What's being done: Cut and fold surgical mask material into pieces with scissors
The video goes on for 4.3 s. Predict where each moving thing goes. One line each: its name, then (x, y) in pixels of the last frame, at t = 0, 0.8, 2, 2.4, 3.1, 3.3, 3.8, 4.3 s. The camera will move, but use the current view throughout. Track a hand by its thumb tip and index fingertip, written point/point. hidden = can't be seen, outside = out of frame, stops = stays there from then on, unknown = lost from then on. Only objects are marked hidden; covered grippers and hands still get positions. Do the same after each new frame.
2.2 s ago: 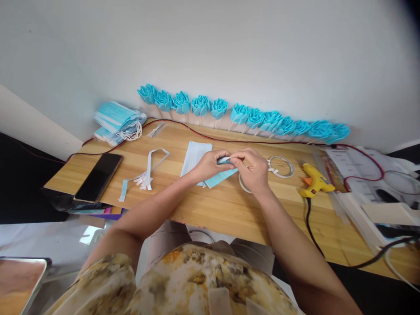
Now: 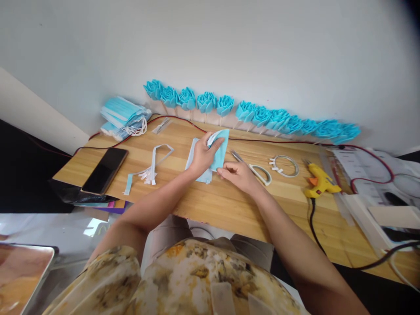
blue surgical mask fabric piece: (220, 149) (205, 139) (194, 132) (196, 134) (205, 139) stops
white-handled scissors: (253, 169) (250, 173) (213, 180) (216, 179) (217, 177) stops
left hand: (225, 138)/(218, 144) (208, 123)/(203, 132) (191, 120)/(191, 126) (192, 123)/(193, 128) (201, 126)/(201, 135) (205, 126)/(203, 136) stops
right hand: (217, 170)/(224, 179) (250, 172)/(251, 170) (230, 170)/(213, 175) (228, 171)/(214, 176) (225, 169)/(213, 173) (226, 169)/(214, 173) (229, 166)/(215, 171) (230, 166)/(218, 171)

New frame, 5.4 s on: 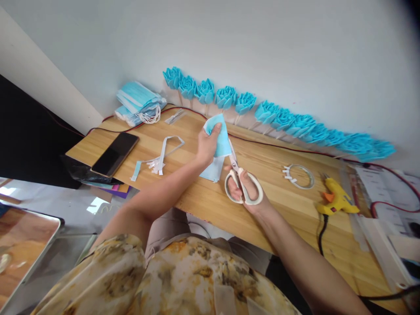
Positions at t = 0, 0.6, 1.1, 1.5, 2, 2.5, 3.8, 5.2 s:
blue surgical mask fabric piece: (221, 136) (220, 135) (220, 135) (220, 134) (224, 141) (223, 138) (232, 137) (232, 136)
white-handled scissors: (239, 176) (238, 176) (238, 175) (239, 177) (241, 175) (242, 174) (251, 170) (252, 171)
left hand: (222, 122)/(220, 129) (222, 121)/(219, 127) (223, 122)/(219, 129) (221, 120)/(218, 128) (227, 126)/(224, 134) (226, 123)/(221, 131) (240, 146)/(236, 133) (241, 146)/(236, 135)
right hand: (242, 170)/(224, 170) (243, 169)/(230, 174) (243, 168)/(227, 169) (243, 169)/(227, 169) (246, 168)/(232, 171) (246, 167)/(232, 169) (257, 162)/(241, 168) (254, 162)/(244, 169)

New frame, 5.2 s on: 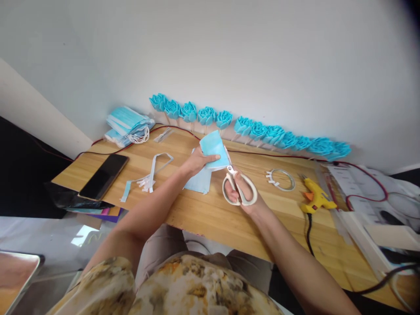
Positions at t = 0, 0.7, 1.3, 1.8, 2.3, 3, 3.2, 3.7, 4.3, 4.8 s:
blue surgical mask fabric piece: (215, 149) (210, 150) (207, 150) (203, 148) (212, 150) (214, 143) (214, 142) (218, 148) (218, 150) (221, 146)
white-handled scissors: (235, 179) (228, 182) (223, 184) (223, 184) (229, 181) (233, 178) (234, 177) (236, 176) (237, 176) (239, 175)
left hand: (223, 157)/(219, 147) (207, 141)/(208, 148) (198, 139)/(200, 150) (196, 138)/(200, 144) (214, 142)/(213, 145) (220, 150)/(213, 139) (220, 149)/(211, 138) (225, 156)/(217, 141) (216, 144)/(217, 142) (228, 164)/(226, 151)
right hand: (235, 171)/(228, 177) (216, 181)/(225, 161) (220, 181)/(212, 170) (225, 177)/(213, 181) (231, 174)/(221, 179) (236, 172)/(225, 173) (235, 172)/(225, 172) (239, 170)/(227, 174) (238, 171)/(228, 173) (240, 170)/(229, 168)

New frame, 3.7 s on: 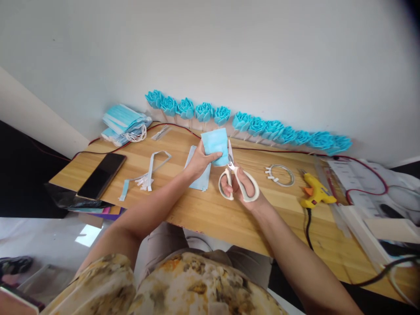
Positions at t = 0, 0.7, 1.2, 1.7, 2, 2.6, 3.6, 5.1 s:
blue surgical mask fabric piece: (216, 145) (216, 147) (219, 143) (220, 143) (215, 145) (212, 148) (220, 159) (239, 157)
white-handled scissors: (234, 173) (235, 173) (237, 172) (236, 172) (233, 175) (229, 175) (244, 175) (246, 179)
left hand: (224, 153)/(215, 138) (214, 141)/(216, 139) (226, 161)/(224, 147) (213, 143)/(213, 128) (208, 137)/(208, 131) (208, 137)/(208, 140) (222, 146)/(217, 151) (227, 153)/(224, 159)
right hand: (237, 167)/(225, 171) (237, 168)/(226, 170) (239, 167)/(227, 165) (238, 169)/(226, 166) (234, 170)/(221, 159) (228, 173)/(219, 158) (242, 174)/(237, 166) (263, 148)/(258, 150)

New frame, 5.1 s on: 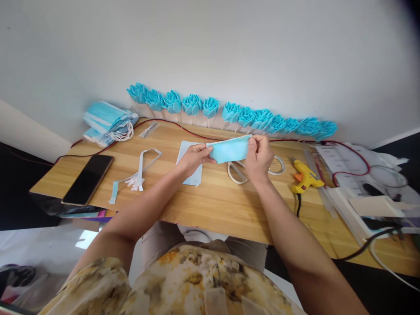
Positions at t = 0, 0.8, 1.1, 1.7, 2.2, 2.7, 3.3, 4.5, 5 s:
blue surgical mask fabric piece: (230, 150) (228, 150) (227, 150) (225, 148) (230, 153) (227, 148) (231, 151) (228, 152) (232, 160)
left hand: (216, 146)/(215, 153) (217, 148)/(215, 152) (220, 151)/(215, 153) (219, 150)/(215, 151) (227, 160)/(217, 162) (220, 152)/(211, 154) (226, 158)/(218, 161) (221, 152)/(218, 154) (232, 166)/(226, 172)
right hand: (252, 138)/(248, 141) (247, 138)/(244, 144) (247, 138)/(243, 144) (238, 140)/(237, 148) (245, 140)/(242, 151) (247, 138)/(242, 147) (247, 138)/(243, 148) (244, 137)/(242, 149) (238, 140)/(242, 156)

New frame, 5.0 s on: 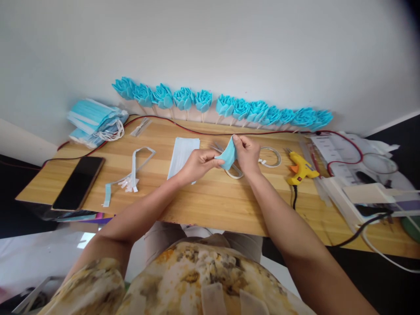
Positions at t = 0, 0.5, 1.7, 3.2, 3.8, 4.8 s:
blue surgical mask fabric piece: (228, 155) (227, 147) (227, 147) (210, 140) (218, 155) (202, 139)
left hand: (228, 162)/(222, 168) (218, 148)/(214, 152) (217, 148)/(213, 152) (206, 128)/(205, 138) (223, 143)/(221, 148) (207, 128)/(204, 132)
right hand: (233, 134)/(238, 150) (247, 130)/(250, 147) (246, 129)/(246, 146) (206, 160)/(209, 163) (225, 141)/(223, 141) (230, 159)/(232, 155)

